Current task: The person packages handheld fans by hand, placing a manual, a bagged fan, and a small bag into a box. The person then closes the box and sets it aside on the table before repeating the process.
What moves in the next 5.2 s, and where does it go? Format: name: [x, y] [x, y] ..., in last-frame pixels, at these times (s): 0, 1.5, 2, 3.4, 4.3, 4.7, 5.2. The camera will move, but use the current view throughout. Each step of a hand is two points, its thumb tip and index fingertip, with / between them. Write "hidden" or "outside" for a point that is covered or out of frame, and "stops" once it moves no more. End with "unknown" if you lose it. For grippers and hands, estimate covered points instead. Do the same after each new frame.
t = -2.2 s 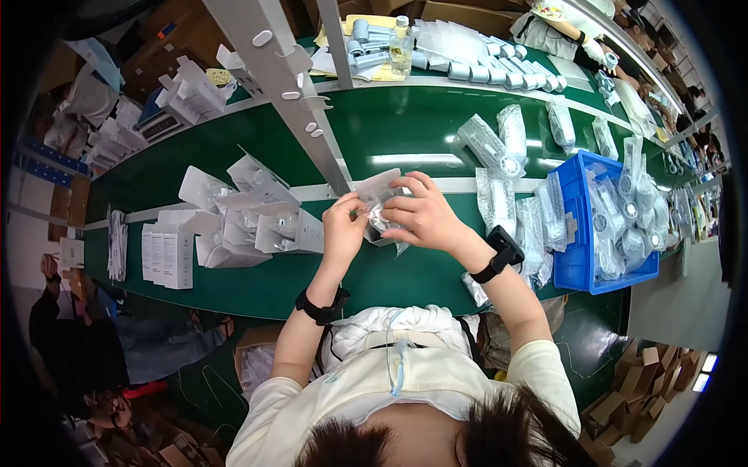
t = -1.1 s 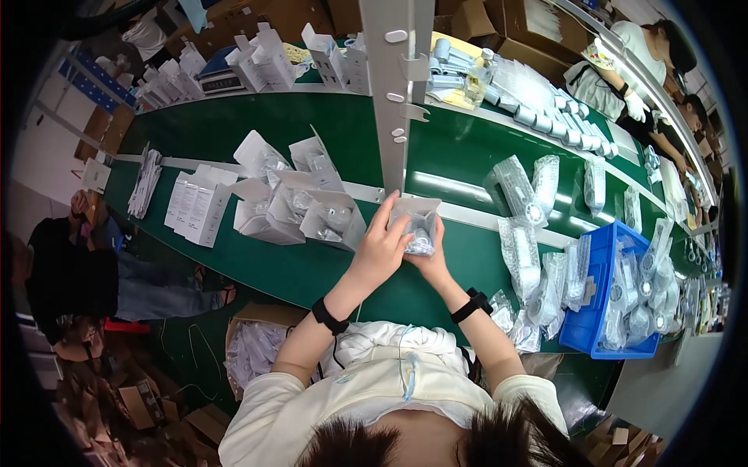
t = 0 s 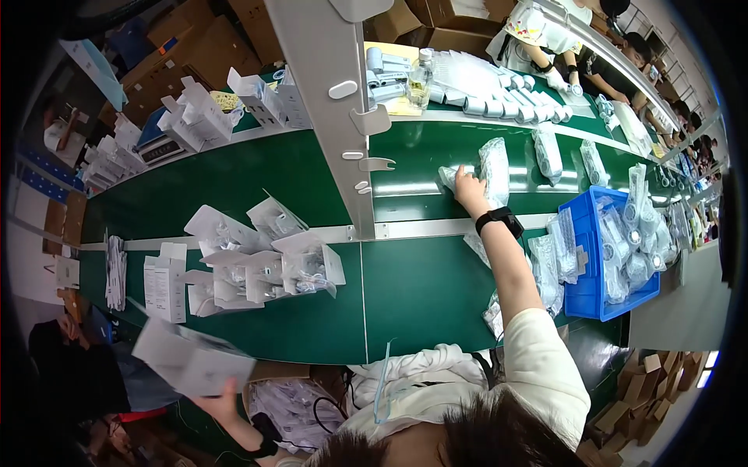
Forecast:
white product box: [193, 356] [416, 270] [389, 277] [402, 283] [400, 287] [400, 276] [356, 260]
bubble-wrapped fan: [460, 183] [472, 265] [409, 278] [416, 301] hidden hidden hidden
bubble-wrapped fan: [494, 170] [494, 170] [464, 164] [450, 270] stops
small accessory bag: hidden hidden hidden [442, 285] [395, 300] [394, 285] [361, 264]
left hand: [232, 375]/[177, 365] [417, 288]/[397, 272] [390, 305]/[368, 294] [385, 285]/[379, 282] [386, 287]/[381, 284] [385, 279]/[380, 277] [222, 323]/[207, 320]
right hand: [456, 190]/[459, 164] [421, 265]/[422, 240] [444, 193]/[451, 172] [463, 280]/[457, 267] [406, 315]/[400, 297] [410, 318]/[399, 295] [361, 293]/[381, 238]

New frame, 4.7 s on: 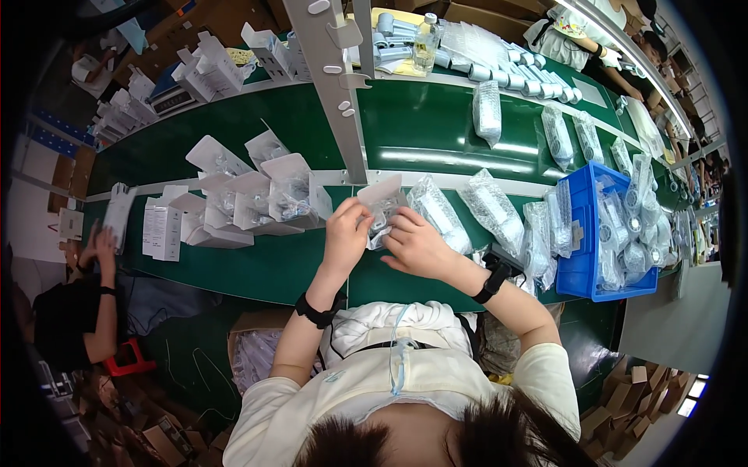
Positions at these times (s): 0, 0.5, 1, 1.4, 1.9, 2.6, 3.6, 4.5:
white product box: [382, 210] [346, 197] [335, 206] stops
white product box: hidden [178, 234] [175, 224] [296, 321] [448, 220] [420, 225] [411, 237] [403, 236]
bubble-wrapped fan: [486, 112] [486, 112] [486, 112] [465, 126] [460, 261] [465, 215] [409, 242] [407, 239]
small accessory bag: [380, 228] [353, 207] hidden hidden hidden hidden hidden hidden
left hand: [371, 218]/[366, 216] [210, 250]/[197, 244] [187, 257]/[155, 251] [295, 338]/[253, 310] [413, 272]/[391, 213] [414, 266]/[399, 233] [391, 240]/[387, 236] [363, 243]/[357, 231]
right hand: [393, 264]/[384, 237] [349, 236]/[376, 185] [447, 153]/[465, 133] [457, 120]/[470, 110] [464, 253]/[476, 216] [446, 221]/[506, 209] [466, 257]/[495, 231] [405, 266]/[419, 216]

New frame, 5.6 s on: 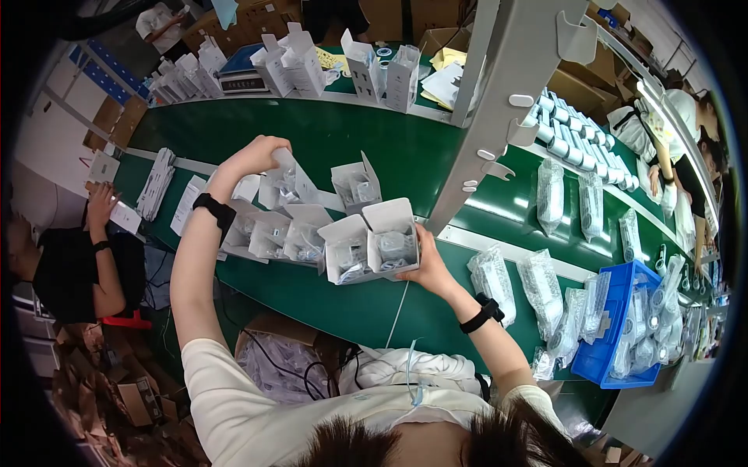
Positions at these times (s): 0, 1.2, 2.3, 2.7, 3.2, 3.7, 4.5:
white product box: [348, 251] [373, 239] [366, 264] [270, 105] [344, 86] [273, 82] [273, 82]
white product box: [393, 239] [396, 176] [372, 180] stops
white product box: [240, 231] hidden [216, 234] [157, 207] [248, 117] [217, 100] [217, 100]
left hand: [278, 167]/[287, 155] [233, 229]/[232, 192] [228, 223]/[223, 201] [158, 194]/[160, 187] [244, 106]/[243, 102] [264, 139]/[265, 116] [278, 118]/[275, 91]
right hand: [398, 279]/[414, 224] [387, 217]/[411, 177] [373, 298]/[420, 242] [361, 147]/[460, 67] [362, 101]/[385, 65] [374, 151]/[387, 131] [353, 136]/[370, 117]

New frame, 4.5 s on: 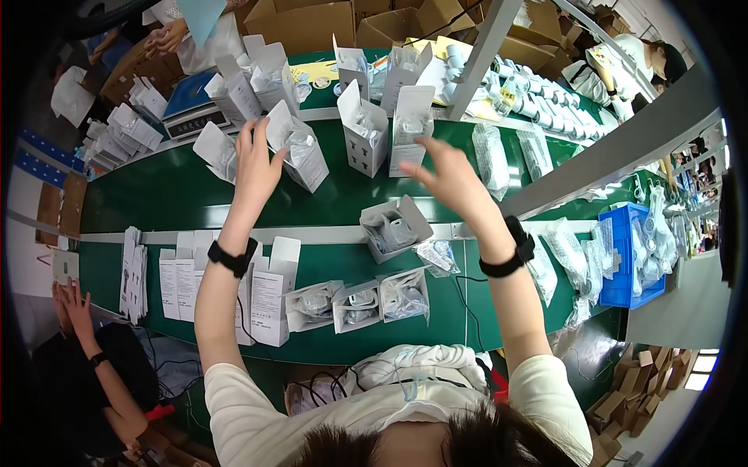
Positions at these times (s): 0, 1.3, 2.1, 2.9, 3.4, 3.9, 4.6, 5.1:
white product box: [404, 297] [414, 230] [321, 161] stops
white product box: [313, 306] [356, 302] [340, 168] hidden hidden hidden hidden hidden
bubble-wrapped fan: [491, 160] [491, 160] [491, 160] [465, 153] [491, 190] [490, 201] hidden hidden
bubble-wrapped fan: [535, 152] [535, 152] [535, 152] [464, 154] [475, 158] [467, 176] hidden hidden
small accessory bag: [437, 257] [437, 257] [471, 283] [508, 313] stops
left hand: [282, 158]/[269, 124] [337, 292]/[352, 270] [413, 234]/[420, 217] [471, 170]/[470, 147] [481, 225]/[484, 217] [511, 193]/[493, 178] [576, 273]/[579, 249] [151, 313]/[145, 309]
right hand: [407, 167]/[415, 140] [416, 194]/[412, 184] [459, 305]/[454, 292] [525, 169]/[529, 161] [491, 185]/[487, 165] [526, 180]/[525, 161] [580, 239]/[587, 223] [428, 329]/[423, 298]

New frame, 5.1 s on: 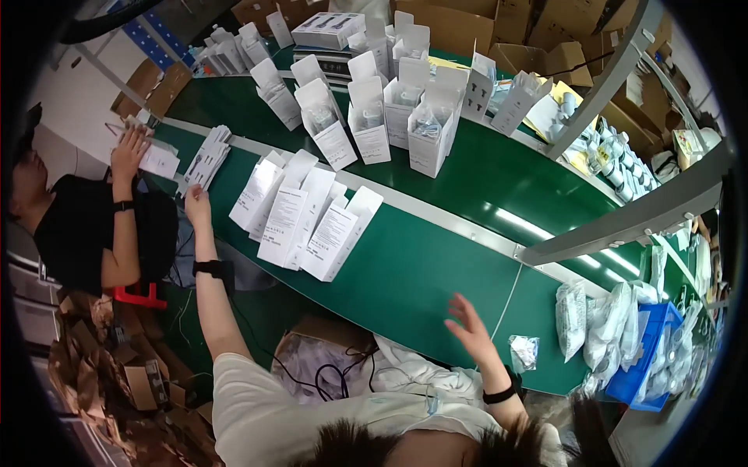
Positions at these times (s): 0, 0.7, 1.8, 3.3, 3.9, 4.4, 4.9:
white product box: [345, 233] [429, 268] [565, 318] [570, 324] [584, 323] [583, 317] [545, 241]
stack of empty white boxes: [302, 216] [372, 252] [399, 246] stops
bubble-wrapped fan: [570, 319] [570, 319] [570, 319] [588, 304] [563, 321] hidden hidden
small accessory bag: [524, 353] [524, 353] [547, 335] [558, 349] [552, 337] [558, 322] hidden
left hand: [205, 193]/[201, 188] [310, 236]/[314, 234] [517, 332]/[524, 294] [542, 334]/[544, 314] [550, 315]/[547, 313] [550, 302]/[547, 302] [483, 207]/[480, 207]
right hand: [449, 325]/[459, 296] [418, 278]/[454, 259] [534, 351]/[540, 335] [572, 327]/[585, 303] [551, 339]/[553, 330] [549, 339]/[550, 332] [603, 285]/[607, 269]

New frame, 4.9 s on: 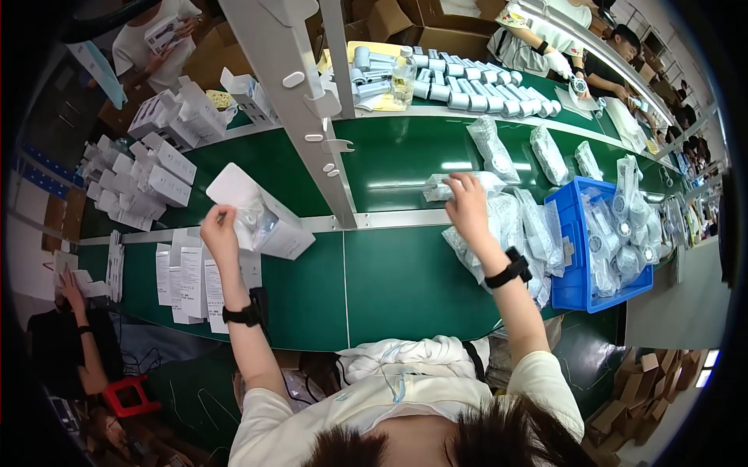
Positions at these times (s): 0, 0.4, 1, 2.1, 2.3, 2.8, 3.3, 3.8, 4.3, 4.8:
white product box: [262, 215] [249, 175] stops
white product box: hidden hidden [227, 283] [390, 242] [400, 250] [365, 248] [377, 245] [376, 242] [379, 247] [382, 245]
bubble-wrapped fan: [458, 186] [459, 188] [438, 229] [431, 225] [447, 214] [360, 257] [374, 253] hidden hidden hidden
small accessory bag: hidden hidden hidden hidden hidden [514, 312] [501, 282] [385, 253] stops
left hand: [233, 210]/[231, 211] [243, 171]/[231, 159] [235, 277]/[219, 249] [406, 277]/[379, 258] [409, 277]/[380, 253] [381, 277]/[348, 256] [379, 273]/[368, 256] [368, 255]/[362, 253] stops
right hand: [451, 202]/[443, 182] [459, 196]/[447, 177] [449, 210]/[441, 195] [427, 221]/[464, 203] [445, 208]/[478, 195] [524, 299]/[537, 294] [500, 295]/[509, 284] [407, 259]/[399, 248] [409, 258]/[393, 254] [411, 264]/[397, 265]

